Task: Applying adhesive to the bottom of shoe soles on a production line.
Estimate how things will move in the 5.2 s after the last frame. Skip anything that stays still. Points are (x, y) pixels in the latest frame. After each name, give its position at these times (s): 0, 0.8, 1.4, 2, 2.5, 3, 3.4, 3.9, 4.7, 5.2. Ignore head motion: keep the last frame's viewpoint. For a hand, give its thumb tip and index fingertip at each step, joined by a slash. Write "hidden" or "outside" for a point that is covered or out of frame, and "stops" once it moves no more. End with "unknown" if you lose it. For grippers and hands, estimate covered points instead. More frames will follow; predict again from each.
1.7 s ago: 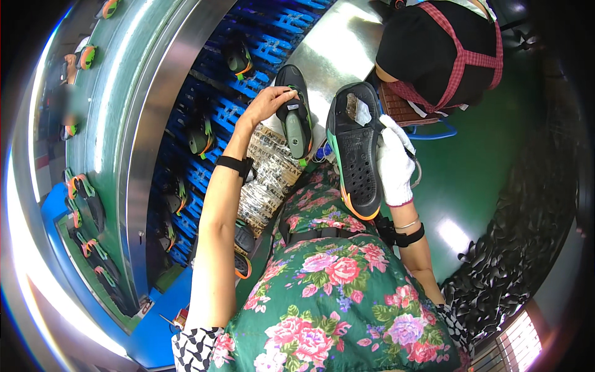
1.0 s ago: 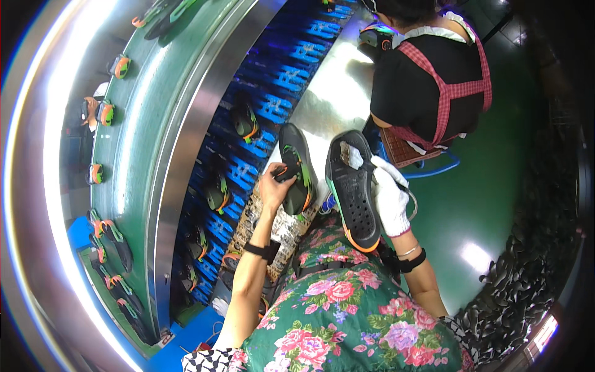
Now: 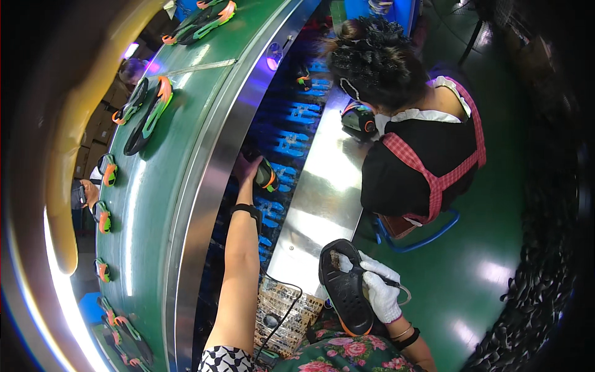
black shoe upper on a green last: (260, 170) (250, 227) stops
black sole with orange-green trim: (346, 286) (317, 307) (321, 319) (319, 332) (317, 330) (318, 332) (328, 330) (325, 329) (318, 332) (323, 325)
glue brush with feed tube: (363, 271) (317, 282) (306, 299) (305, 316) (300, 314) (300, 316) (314, 313) (312, 310) (308, 312) (317, 305)
left hand: (267, 157)/(246, 146) (269, 325)/(265, 317) outside outside outside outside outside outside outside/(232, 361) outside/(269, 361)
right hand: (367, 277)/(364, 266) (324, 285)/(312, 276) (315, 302)/(305, 294) (313, 320)/(303, 309) (307, 318)/(298, 309) (308, 321)/(298, 310) (322, 317)/(312, 306) (320, 314)/(310, 304) (317, 314)/(307, 303) (325, 307)/(316, 296)

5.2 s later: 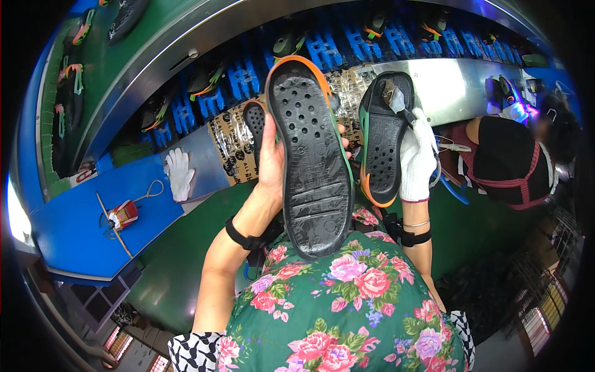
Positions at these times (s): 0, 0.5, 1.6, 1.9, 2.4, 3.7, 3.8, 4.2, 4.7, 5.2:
black sole with orange-green trim: (384, 138) (386, 142) (410, 146) (418, 148) (380, 117) (343, 91) (340, 89) (334, 89) (320, 92) (317, 84)
glue brush with feed tube: (409, 116) (410, 121) (437, 133) (445, 139) (416, 101) (375, 83) (356, 92) (347, 104) (366, 93) (344, 130)
black sole with orange-green trim: (310, 156) (295, 141) (358, 113) (379, 99) hidden (420, 95) stops
left hand: (263, 112)/(330, 111) (264, 105)/(316, 103) (359, 107)/(364, 111) (382, 99)/(376, 83) (348, 93)/(382, 112) unknown
right hand: (418, 124)/(415, 110) (420, 129)/(414, 115) (446, 143)/(441, 130) (449, 151)/(447, 136) (420, 114)/(420, 100) (360, 131)/(370, 104) (345, 135)/(350, 111) (354, 141)/(357, 117) (364, 141)/(366, 116) (358, 160)/(357, 137)

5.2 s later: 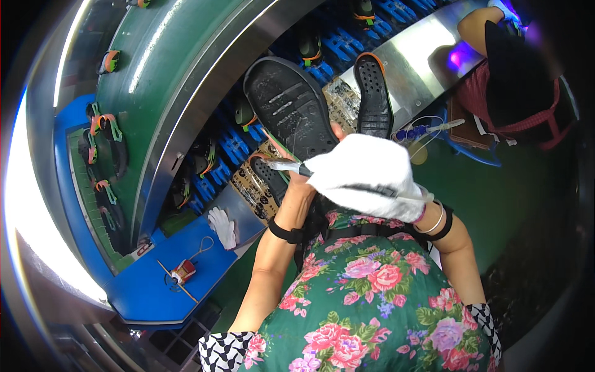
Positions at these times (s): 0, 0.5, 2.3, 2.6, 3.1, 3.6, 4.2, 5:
black sole with orange-green trim: (299, 123) (280, 116) (261, 115) (262, 113) (253, 111) (253, 104) (252, 104) (265, 95)
glue brush with feed tube: (309, 171) (316, 161) (336, 169) (339, 170) (341, 170) (340, 173) (332, 172) (341, 184)
left hand: (263, 137)/(327, 119) (247, 138)/(315, 124) (217, 144)/(290, 106) (219, 141)/(294, 104) (208, 147)/(295, 106) (215, 141)/(297, 99) (207, 144)/(292, 96) (216, 130)/(305, 102)
right hand: (334, 189)/(319, 174) (334, 191)/(318, 182) (352, 185)/(349, 173) (355, 185)/(352, 175) (358, 186)/(355, 175) (355, 196)/(348, 186) (352, 200)/(344, 189) (362, 198)/(357, 188)

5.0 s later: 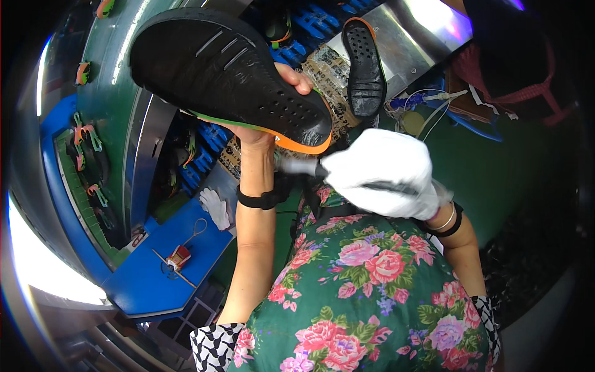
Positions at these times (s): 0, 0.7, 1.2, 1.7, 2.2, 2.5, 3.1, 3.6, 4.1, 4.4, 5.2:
black sole with orange-green trim: (232, 79) (304, 72) (334, 87) (301, 107) (297, 100) (295, 97) (288, 86) (262, 81) (243, 82) (234, 89) (243, 86)
glue brush with feed tube: (323, 169) (317, 171) (321, 142) (323, 114) (321, 121) (307, 100) (284, 85) (287, 115) (285, 144) (288, 153) (298, 160)
left hand: (185, 124)/(277, 81) (228, 69)/(313, 57) (293, 54)/(331, 75) (287, 109)/(309, 99) (250, 120)/(293, 98) (256, 110)/(326, 81) (265, 105)/(312, 83) (239, 99)/(300, 63) (220, 103)/(267, 56) (212, 108)/(255, 57) (207, 105)/(267, 59)
right hand: (347, 184)/(340, 174) (335, 194)/(320, 187) (341, 169)/(326, 165) (338, 134)/(330, 121) (338, 141)/(330, 126) (341, 135)/(323, 115) (313, 136)/(289, 111) (319, 136)/(305, 122) (310, 170)/(292, 162) (313, 172)/(298, 167) (322, 180)/(308, 170)

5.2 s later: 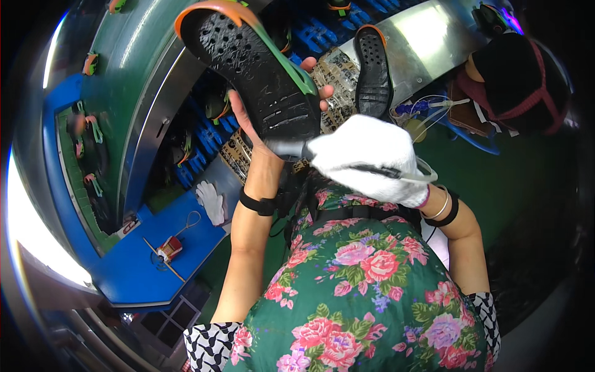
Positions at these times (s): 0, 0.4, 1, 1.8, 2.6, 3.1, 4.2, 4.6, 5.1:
black sole with orange-green trim: (258, 76) (290, 75) (329, 89) (332, 113) (323, 104) (315, 83) (291, 79) (292, 92) (170, 136)
glue brush with feed tube: (311, 151) (311, 151) (310, 183) (316, 169) (349, 46) (311, 133) (302, 161) (296, 70) (351, 109)
left hand: (219, 92)/(285, 52) (245, 84)/(312, 66) (278, 92)/(315, 88) (302, 102)/(323, 111) (295, 99)/(337, 99) (277, 82)/(310, 78) (260, 84)/(307, 72) (264, 94)/(299, 81) (144, 200)/(184, 113)
right hand: (332, 173)/(321, 161) (330, 182)/(316, 172) (336, 198)/(319, 189) (336, 192)/(319, 186) (357, 70)/(349, 57) (333, 161)/(314, 154) (316, 156)/(307, 143) (322, 93)/(303, 82) (373, 114)/(365, 95)

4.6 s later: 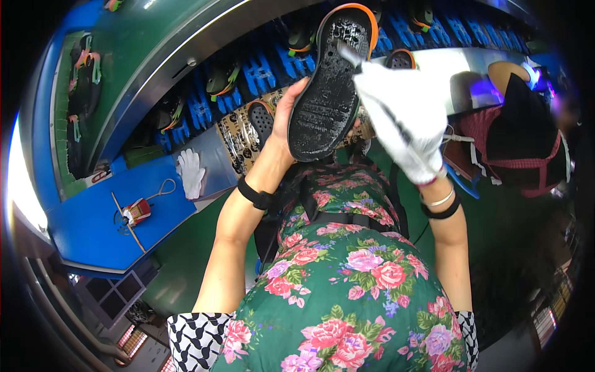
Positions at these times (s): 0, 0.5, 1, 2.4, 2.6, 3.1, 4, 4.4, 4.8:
black sole with orange-green trim: (331, 86) (194, 82) hidden hidden hidden hidden hidden hidden hidden
glue brush with feed tube: (361, 67) (396, 122) (358, 118) (360, 120) (366, 115) (393, 117) (393, 99) (387, 99) (389, 107)
black sole with orange-green trim: hidden hidden hidden hidden hidden hidden (222, 94) (296, 147) (208, 27)
left hand: (302, 78)/(342, 78) (136, 147)/(218, 63) (118, 92)/(133, 72) (163, 54)/(150, 44) (178, 36)/(173, 22) unknown
right hand: (373, 97)/(366, 80) (413, 133)/(414, 115) (368, 122)/(364, 109) (373, 125)/(370, 113) (379, 120)/(373, 108) (406, 124)/(406, 110) (409, 102)/(403, 89) (403, 103)/(396, 86) (407, 111)/(400, 94)

